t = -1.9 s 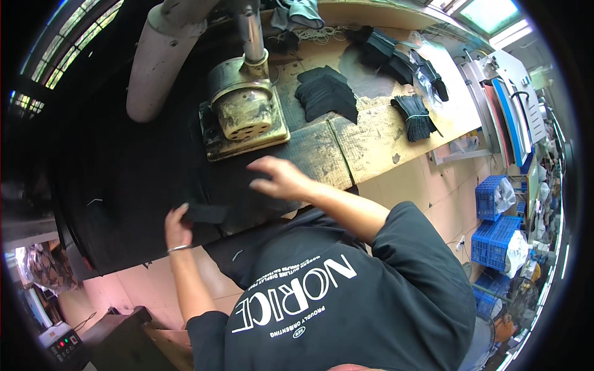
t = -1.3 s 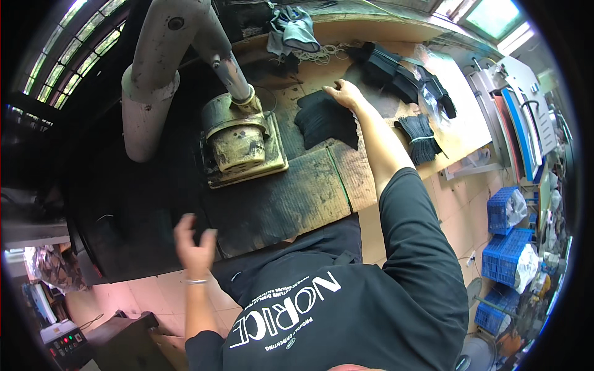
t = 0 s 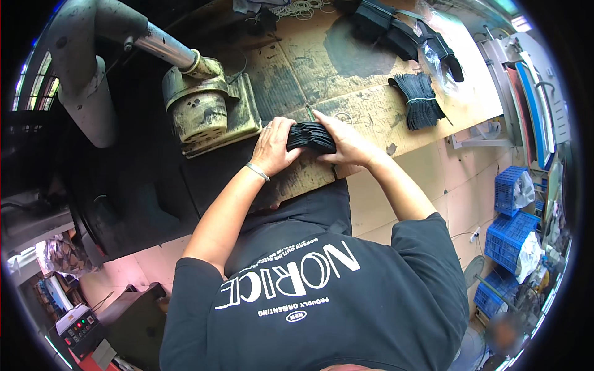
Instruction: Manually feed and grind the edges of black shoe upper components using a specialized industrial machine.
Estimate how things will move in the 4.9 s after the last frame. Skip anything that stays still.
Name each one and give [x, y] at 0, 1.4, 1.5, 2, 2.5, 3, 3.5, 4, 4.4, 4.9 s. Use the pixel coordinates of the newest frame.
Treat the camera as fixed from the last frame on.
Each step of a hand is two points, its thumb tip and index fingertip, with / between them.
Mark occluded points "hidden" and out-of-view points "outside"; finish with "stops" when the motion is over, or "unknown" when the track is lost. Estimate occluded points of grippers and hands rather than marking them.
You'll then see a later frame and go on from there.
thick stack of black shoe upper pieces: [311, 137] [256, 143] [256, 143] [253, 143] [252, 145] [252, 148] [251, 144] [246, 145] [217, 183] [194, 197]
left hand: [300, 148]/[294, 123] [251, 166]/[229, 143] [249, 166]/[227, 144] [248, 163]/[220, 147] [251, 168]/[230, 145] [245, 167]/[233, 143] [246, 163]/[232, 144] [245, 162]/[233, 142] [258, 205]/[236, 177] [236, 210]/[229, 202]
right hand: [322, 150]/[315, 112] [285, 147]/[270, 113] [287, 141]/[274, 105] [285, 144]/[279, 107] [281, 146]/[268, 113] [284, 149]/[264, 128] [277, 148]/[266, 124] [269, 148]/[260, 124] [242, 187]/[239, 163] [209, 199]/[204, 177]

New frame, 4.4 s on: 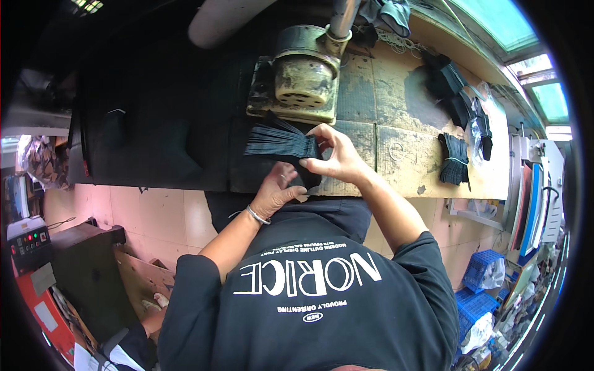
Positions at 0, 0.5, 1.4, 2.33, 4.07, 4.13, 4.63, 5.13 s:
thick stack of black shoe upper pieces: [286, 148] [261, 148] [250, 139] [195, 37] [198, 58] [197, 58] [200, 57] [202, 34]
left hand: [304, 188]/[291, 154] [282, 184]/[276, 174] [270, 171]/[270, 142] [227, 54]/[222, 42] [230, 87]/[226, 65] [230, 88]/[226, 67] [227, 88]/[225, 67] [229, 60]/[228, 40]
right hand: [307, 164]/[309, 141] [274, 160]/[270, 138] [277, 133]/[268, 117] [296, 166]/[289, 158] stops

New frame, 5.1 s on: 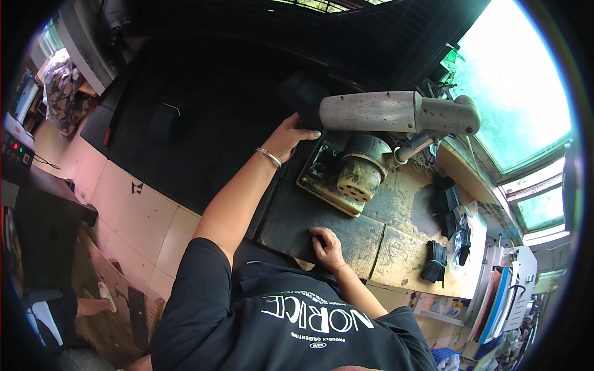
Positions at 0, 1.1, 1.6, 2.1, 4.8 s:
thick stack of black shoe upper pieces: [304, 100] [323, 129] [329, 138] [321, 126] [302, 104]
left hand: [316, 136]/[318, 117] [327, 159]/[330, 143] [327, 167]/[330, 150] [324, 157]/[326, 143] [314, 143]/[316, 124]

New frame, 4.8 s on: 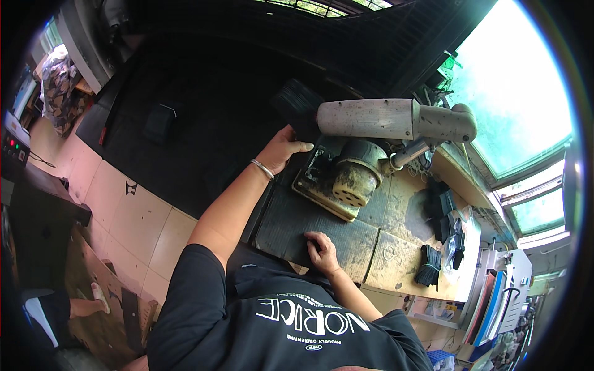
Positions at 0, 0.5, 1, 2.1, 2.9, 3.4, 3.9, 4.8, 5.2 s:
thick stack of black shoe upper pieces: [300, 109] [305, 117] [321, 146] [299, 110] [320, 147] [304, 173] [298, 183] [295, 111] [302, 117]
left hand: [311, 149]/[313, 129] [312, 159]/[316, 141] [316, 179]/[323, 158] [307, 152]/[310, 133] [312, 180]/[321, 158] [303, 207]/[310, 188] [293, 205]/[304, 187] [289, 123]/[297, 110] [296, 134]/[305, 119]

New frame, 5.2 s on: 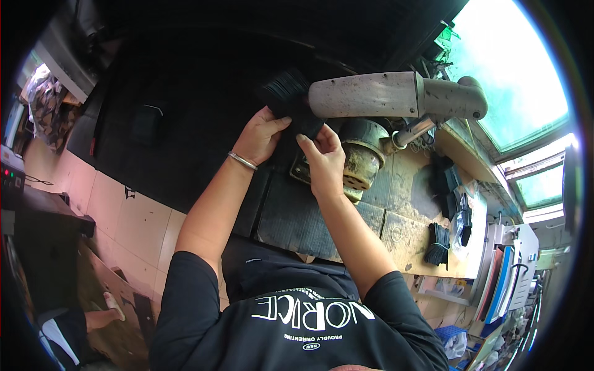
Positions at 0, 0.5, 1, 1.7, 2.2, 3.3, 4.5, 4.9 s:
thick stack of black shoe upper pieces: [293, 100] [306, 123] [314, 138] [294, 104] [286, 95] [307, 139] [285, 102] [295, 118]
left hand: [288, 119]/[296, 101] [298, 135]/[307, 117] [304, 149]/[315, 131] [284, 109]/[297, 97] [275, 101]/[287, 93] [292, 142]/[303, 132] [273, 112]/[284, 99] [282, 124]/[293, 113]
right hand: [301, 137]/[313, 124] [309, 153]/[322, 142] [313, 167]/[325, 156] [300, 139]/[313, 127] [291, 133]/[306, 120] [305, 171]/[320, 158] [289, 141]/[305, 125] [295, 155]/[312, 141]

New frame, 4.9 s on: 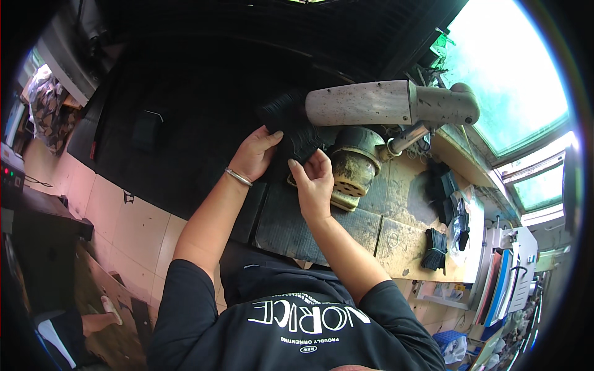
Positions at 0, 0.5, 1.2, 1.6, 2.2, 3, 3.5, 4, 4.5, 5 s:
thick stack of black shoe upper pieces: [292, 126] [302, 147] [275, 104] [286, 119] [302, 145] [298, 113] [301, 114] [301, 124] [299, 130] [302, 133]
left hand: [280, 132]/[290, 121] [287, 150]/[298, 140] [260, 112]/[270, 100] [273, 127]/[283, 115] [288, 149]/[297, 139] [298, 133]/[294, 118] [297, 137]/[296, 112] [298, 148]/[296, 123] [299, 147]/[293, 114] [300, 153]/[298, 120]
right hand: [292, 162]/[309, 148] [299, 179]/[314, 165] [280, 142]/[297, 125] [289, 158]/[303, 142] [299, 177]/[312, 161] [295, 152]/[288, 136] [296, 152]/[287, 138] [296, 166]/[289, 150] [297, 166]/[288, 152] [297, 171]/[288, 153]

